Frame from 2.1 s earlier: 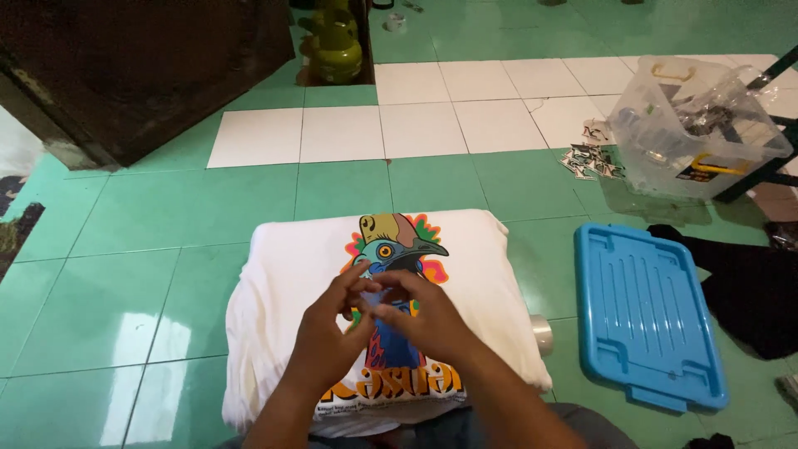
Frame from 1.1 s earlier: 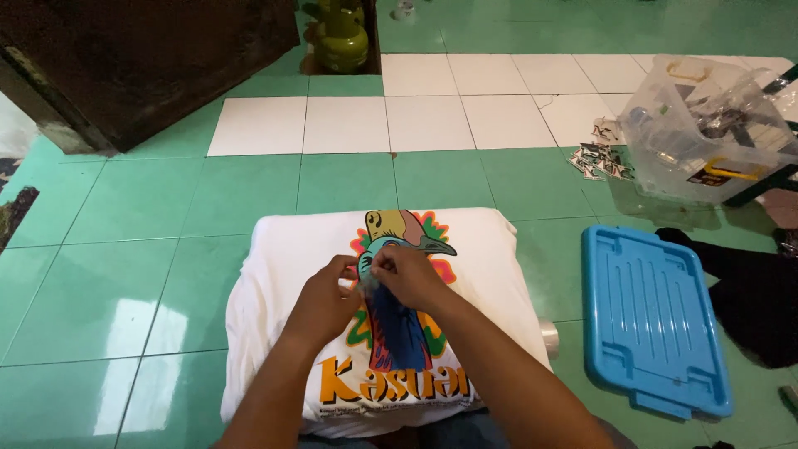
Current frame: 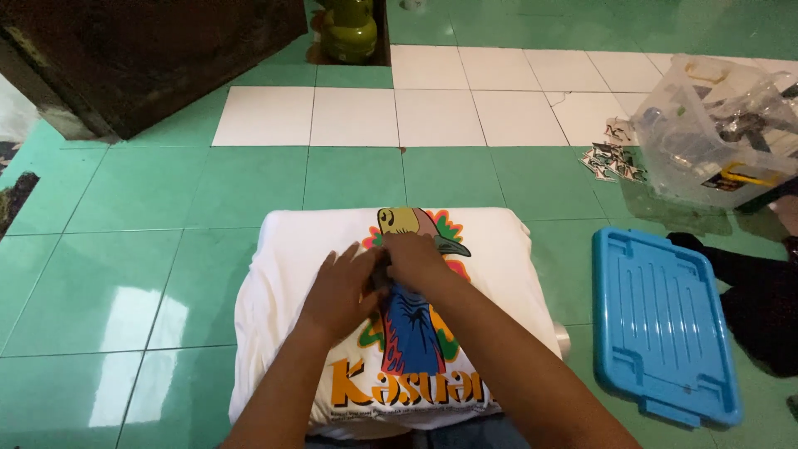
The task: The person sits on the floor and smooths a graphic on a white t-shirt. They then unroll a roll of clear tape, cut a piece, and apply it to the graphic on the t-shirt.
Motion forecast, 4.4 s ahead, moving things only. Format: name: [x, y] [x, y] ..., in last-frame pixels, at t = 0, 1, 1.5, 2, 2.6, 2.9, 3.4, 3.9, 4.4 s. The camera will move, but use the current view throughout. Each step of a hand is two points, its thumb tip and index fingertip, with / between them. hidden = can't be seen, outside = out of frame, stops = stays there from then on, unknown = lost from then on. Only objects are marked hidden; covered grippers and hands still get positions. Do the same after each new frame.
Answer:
small piece of clear tape: [380, 271] [386, 269] [382, 276] [382, 272] [386, 279] [393, 269] [382, 273] [386, 271] [377, 290]
left hand: [380, 294]/[378, 251] [397, 308]/[377, 252] stops
right hand: [389, 269]/[389, 253] [390, 266]/[391, 261] [384, 270]/[391, 272] [381, 270]/[390, 264] [384, 277]/[391, 282] [394, 264]/[404, 257] [381, 270]/[389, 265] [389, 273]/[398, 264] [378, 288]/[384, 285]

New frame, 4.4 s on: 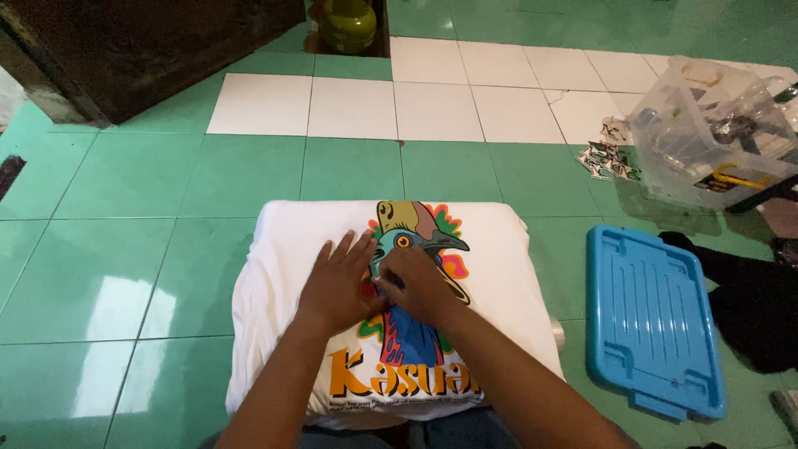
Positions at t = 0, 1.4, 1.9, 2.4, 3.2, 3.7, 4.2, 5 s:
roll of clear tape: [556, 335] [556, 335] [556, 335] [556, 335] [556, 335] [562, 261] [419, 286] [406, 297]
small piece of clear tape: [375, 283] [383, 266] [379, 260] [374, 263] hidden hidden hidden [164, 390]
left hand: [396, 299]/[376, 244] [397, 300]/[376, 244] [400, 302]/[375, 243] [400, 306]/[375, 244] [200, 267]/[204, 264] [177, 381]/[183, 381] [167, 303]/[170, 307] [383, 291]/[394, 267]
right hand: [377, 281]/[383, 278] [385, 268]/[391, 262] [383, 253]/[386, 252] [373, 259]/[378, 260] [544, 249]/[542, 243] [543, 258]/[569, 247] [404, 309]/[416, 272] [407, 307]/[410, 255]

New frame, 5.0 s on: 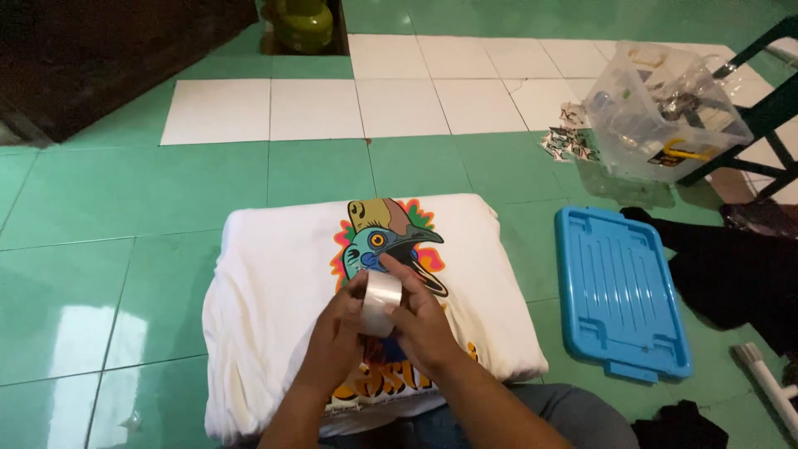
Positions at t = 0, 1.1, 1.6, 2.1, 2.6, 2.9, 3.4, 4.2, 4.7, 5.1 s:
roll of clear tape: [380, 303] [376, 319] [410, 342] [412, 343] [402, 328] [411, 345] [425, 372] [437, 367] [437, 374] [443, 385]
left hand: [357, 299]/[368, 273] [367, 328]/[379, 316] [382, 341]/[392, 338] [385, 341]/[386, 347] [384, 334]/[376, 339] [376, 346]/[392, 323] [389, 374]/[386, 369] [394, 382]/[409, 341] [408, 388]/[405, 367] [427, 405]/[434, 348]
right hand: [384, 312]/[383, 259] [390, 307]/[370, 268] [407, 337]/[385, 291] [414, 347]/[386, 295] [399, 341]/[396, 280] [409, 354]/[401, 285] [420, 382]/[394, 306] [438, 363]/[417, 290] [433, 368]/[404, 300] [430, 345]/[396, 298]

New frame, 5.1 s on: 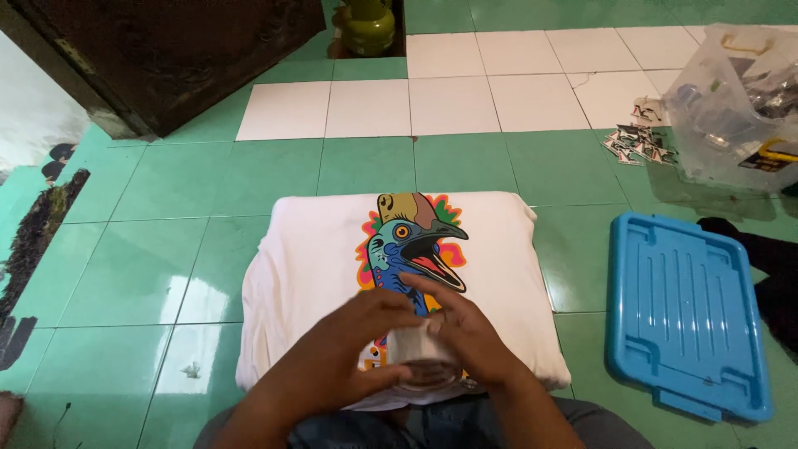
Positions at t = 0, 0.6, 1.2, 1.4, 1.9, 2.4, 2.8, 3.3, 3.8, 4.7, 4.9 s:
roll of clear tape: [421, 355] [409, 330] [410, 338] [412, 327] [413, 318] [414, 317] [416, 315] [413, 322] [409, 329] [417, 317] [416, 319]
left hand: [412, 375]/[424, 323] [404, 332]/[396, 313] [410, 343]/[402, 323] [407, 334]/[392, 308] [391, 331]/[395, 302] [395, 329]/[383, 329] [397, 329]/[393, 301] [402, 332]/[388, 300] [401, 342]/[383, 312] [396, 323]/[399, 292] [398, 327]/[401, 283]
right hand: [424, 322]/[402, 277] [425, 316]/[405, 281] [426, 323]/[398, 287] [426, 323]/[410, 279] [407, 340]/[418, 282] [409, 341]/[422, 284] [409, 337]/[422, 280] [428, 338]/[426, 279] [435, 342]/[419, 285] [424, 333]/[425, 281] [427, 329]/[423, 282]

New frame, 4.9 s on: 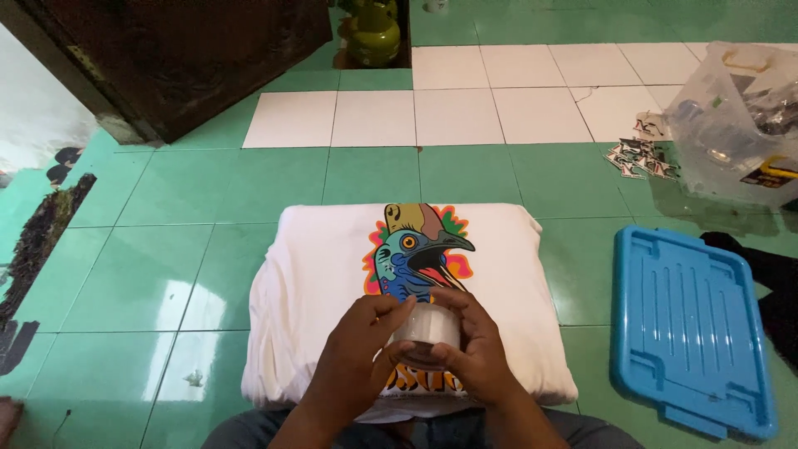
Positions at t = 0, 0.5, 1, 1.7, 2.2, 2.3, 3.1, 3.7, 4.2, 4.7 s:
left hand: [408, 341]/[412, 297] [410, 345]/[403, 313] [418, 354]/[391, 351] [422, 362]/[409, 322] [417, 350]/[396, 326] [412, 344]/[400, 308] [399, 336]/[404, 305] [398, 344]/[402, 308] [398, 353]/[404, 349] [403, 341]/[400, 310]
right hand: [437, 343]/[432, 295] [436, 348]/[431, 297] [451, 352]/[439, 293] [464, 349]/[440, 292] [456, 353]/[437, 292] [446, 352]/[439, 291] [417, 355]/[433, 297] [409, 358]/[421, 300] [411, 357]/[426, 300] [427, 360]/[439, 288]

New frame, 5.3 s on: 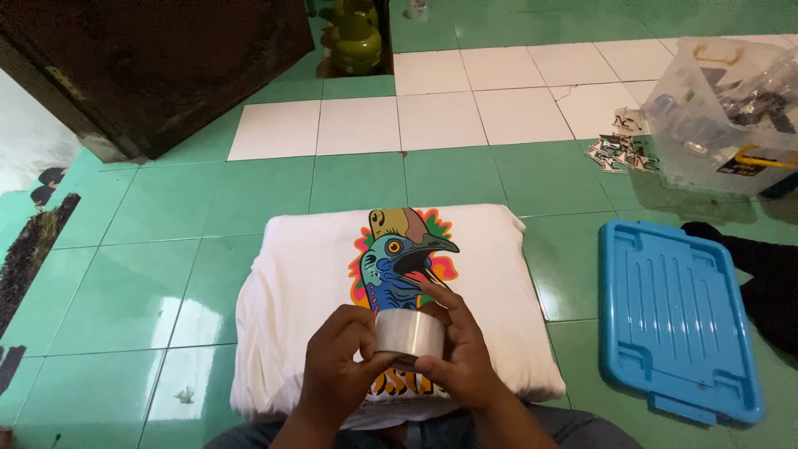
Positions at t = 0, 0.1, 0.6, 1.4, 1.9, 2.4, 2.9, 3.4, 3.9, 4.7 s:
roll of clear tape: [409, 335] [408, 334] [408, 337] [411, 340] [408, 332] [412, 330] [413, 338] [409, 334] [412, 332] [423, 357]
left hand: [401, 350]/[362, 358] [394, 345]/[369, 344] [400, 347]/[383, 315] [401, 352]/[385, 326] [385, 348]/[391, 303] [398, 345]/[390, 314] [402, 353]/[379, 345] [382, 341]/[395, 312] [383, 348]/[395, 305] [394, 350]/[390, 355]
right hand: [417, 360]/[422, 289] [418, 358]/[421, 286] [428, 357]/[422, 286] [428, 359]/[420, 290] [417, 357]/[417, 289] [417, 351]/[419, 292] [426, 357]/[416, 296] [416, 349]/[414, 296] [412, 351]/[409, 307] [443, 362]/[418, 321]

